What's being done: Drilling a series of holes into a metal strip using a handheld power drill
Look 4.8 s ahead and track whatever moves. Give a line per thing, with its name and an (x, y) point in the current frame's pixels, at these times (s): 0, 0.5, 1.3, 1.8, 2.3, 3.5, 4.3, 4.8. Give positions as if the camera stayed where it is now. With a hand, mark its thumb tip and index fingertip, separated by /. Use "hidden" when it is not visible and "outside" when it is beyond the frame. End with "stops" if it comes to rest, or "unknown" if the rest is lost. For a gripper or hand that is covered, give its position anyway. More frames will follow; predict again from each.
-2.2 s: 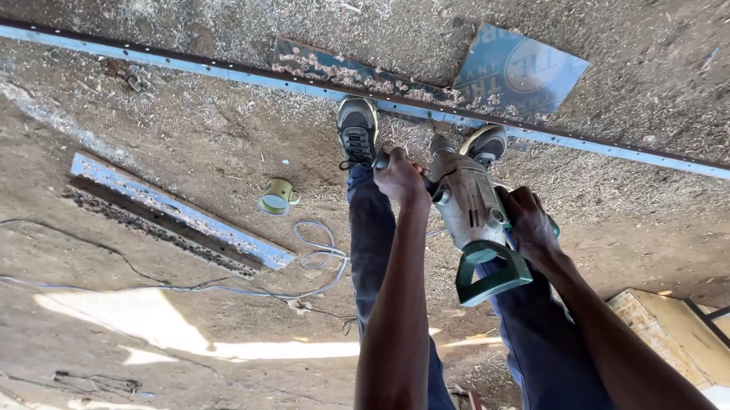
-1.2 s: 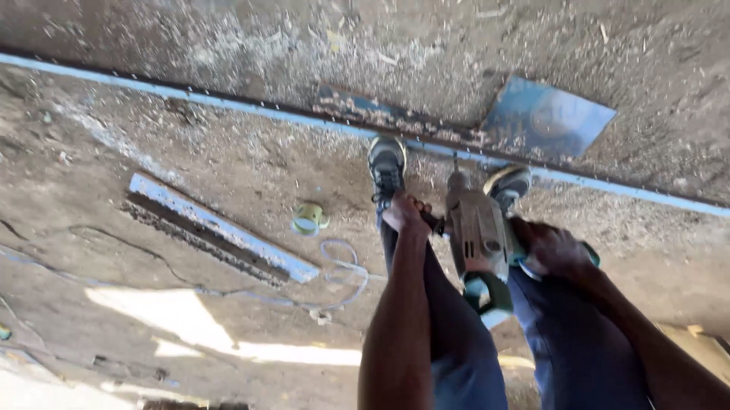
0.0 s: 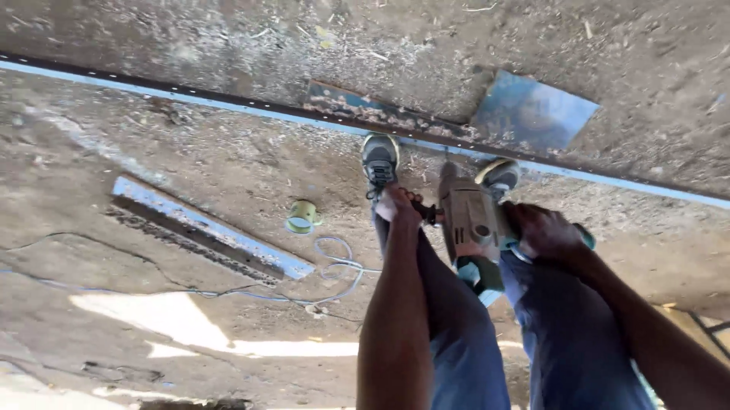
gray and green power drill: (469, 224) (464, 222) (458, 220) (463, 219) (464, 208) (461, 220) (450, 218) (439, 217)
left hand: (398, 185)/(404, 189) (396, 187)/(398, 192) (376, 216)/(389, 187) (377, 198)/(389, 188) (454, 207)/(454, 208) (392, 177)/(386, 182) (378, 176)/(377, 182) (371, 180)/(370, 183)
right hand: (512, 243)/(510, 214) (517, 238)/(507, 210) (512, 237)/(509, 210) (515, 226)/(514, 206) (559, 228)/(551, 202) (506, 226)/(493, 203) (498, 220)/(486, 205) (483, 222)/(478, 205)

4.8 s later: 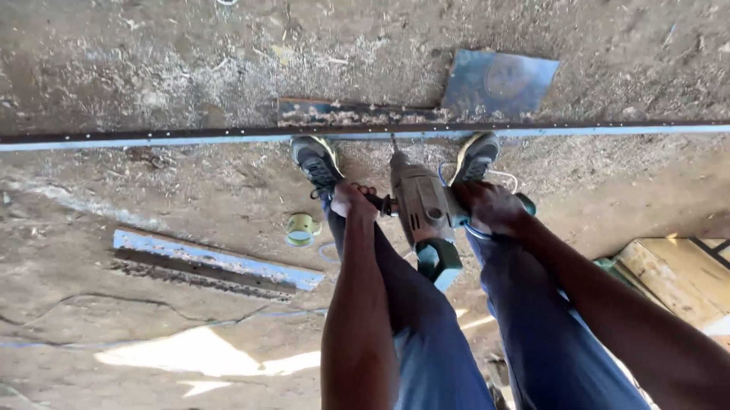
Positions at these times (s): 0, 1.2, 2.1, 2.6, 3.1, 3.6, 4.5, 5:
gray and green power drill: (423, 208) (419, 212) (425, 203) (424, 202) (428, 209) (431, 204) (440, 227) (420, 229)
left hand: (352, 185)/(351, 188) (348, 184)/(350, 190) (344, 180)/(351, 185) (330, 178)/(346, 184) (343, 184)/(363, 186) (336, 176)/(348, 184) (369, 186)/(360, 191) (343, 197)/(339, 203)
right hand: (465, 205)/(458, 190) (467, 211)/(459, 194) (464, 211)/(461, 194) (465, 208)/(459, 192) (476, 214)/(465, 192) (472, 209)/(465, 194) (490, 240)/(477, 203) (459, 236)/(448, 205)

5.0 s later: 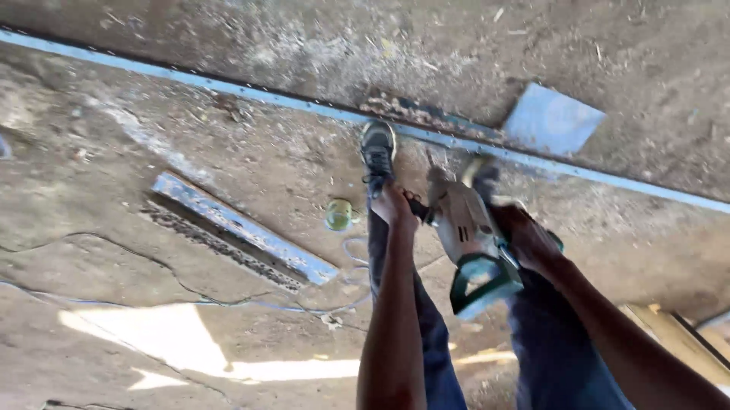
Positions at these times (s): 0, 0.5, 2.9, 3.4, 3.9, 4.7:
gray and green power drill: (464, 225) (463, 209) (456, 206) (461, 203) (451, 204) (451, 196)
left hand: (401, 183)/(397, 187) (405, 160)/(402, 165) (400, 188)/(399, 185) (418, 171)/(407, 182) (405, 198)/(412, 187) (373, 206)/(385, 181)
right hand: (496, 241)/(490, 211) (495, 222)/(483, 199) (498, 211)/(489, 182) (493, 210)/(490, 186) (490, 209)/(487, 182) (498, 205)/(492, 179)

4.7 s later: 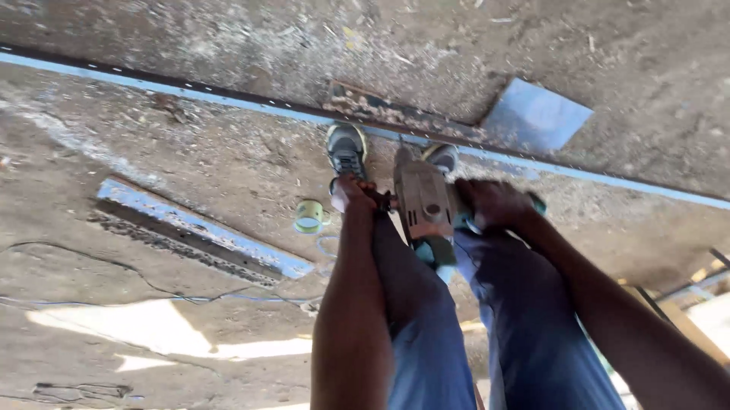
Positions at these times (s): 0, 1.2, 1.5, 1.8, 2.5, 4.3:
gray and green power drill: (423, 205) (411, 217) (408, 205) (405, 209) (389, 205) (383, 208)
left hand: (343, 210)/(354, 183) (326, 178)/(329, 185) (332, 162)/(332, 169) (331, 162)/(329, 169) (323, 168)/(321, 173) (318, 161)/(323, 169)
right hand: (470, 222)/(466, 191) (448, 222)/(432, 197) (443, 212)/(427, 186) (444, 216)/(433, 184) (437, 223)/(427, 199) (431, 223)/(419, 189)

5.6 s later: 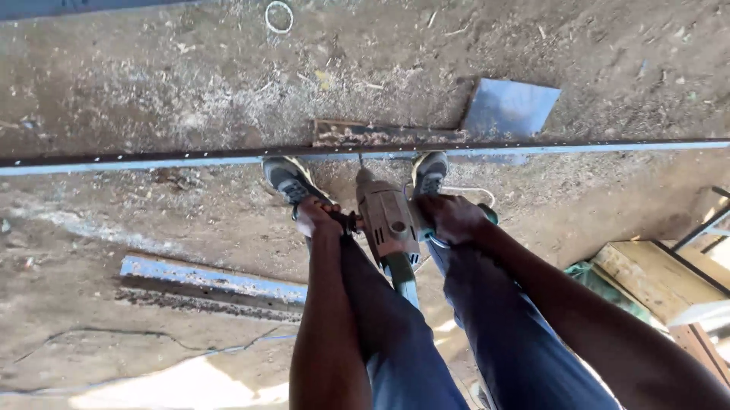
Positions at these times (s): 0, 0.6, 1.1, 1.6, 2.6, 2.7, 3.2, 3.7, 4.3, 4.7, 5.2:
gray and green power drill: (387, 223) (388, 225) (389, 226) (389, 223) (393, 227) (392, 221) (395, 222) (392, 238) (382, 230) stops
left hand: (315, 206)/(321, 207) (309, 208)/(322, 206) (305, 217)/(320, 204) (313, 206)/(323, 197) (309, 213)/(320, 200) (314, 213)/(324, 203) (320, 202)/(327, 207) (309, 208)/(308, 219) stops

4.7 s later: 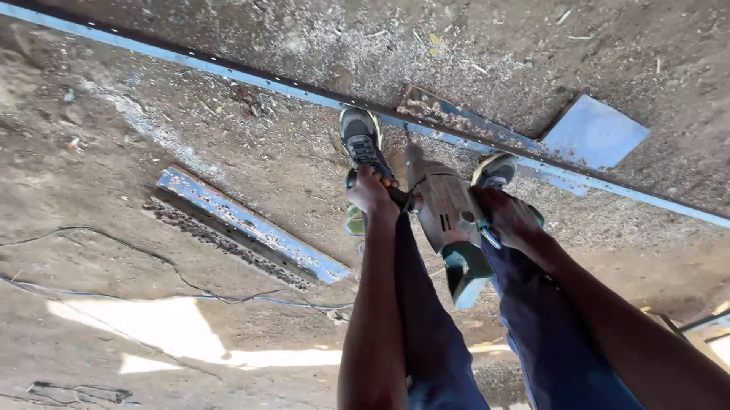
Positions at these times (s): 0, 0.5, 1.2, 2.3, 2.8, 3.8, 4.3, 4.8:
gray and green power drill: (447, 214) (446, 212) (446, 204) (446, 198) (444, 203) (434, 205) (440, 201) (494, 270)
left hand: (375, 168)/(369, 178) (374, 171)/(366, 179) (367, 173)/(365, 180) (363, 181)/(372, 176) (366, 171)/(374, 174) (358, 174)/(361, 179) (368, 175)/(375, 175) (421, 235)/(414, 249)
right hand: (488, 228)/(474, 197) (485, 224)/(474, 195) (493, 226)/(476, 188) (497, 215)/(482, 186) (494, 215)/(476, 186) (480, 211)/(472, 178) (489, 227)/(477, 194) (515, 268)/(510, 226)

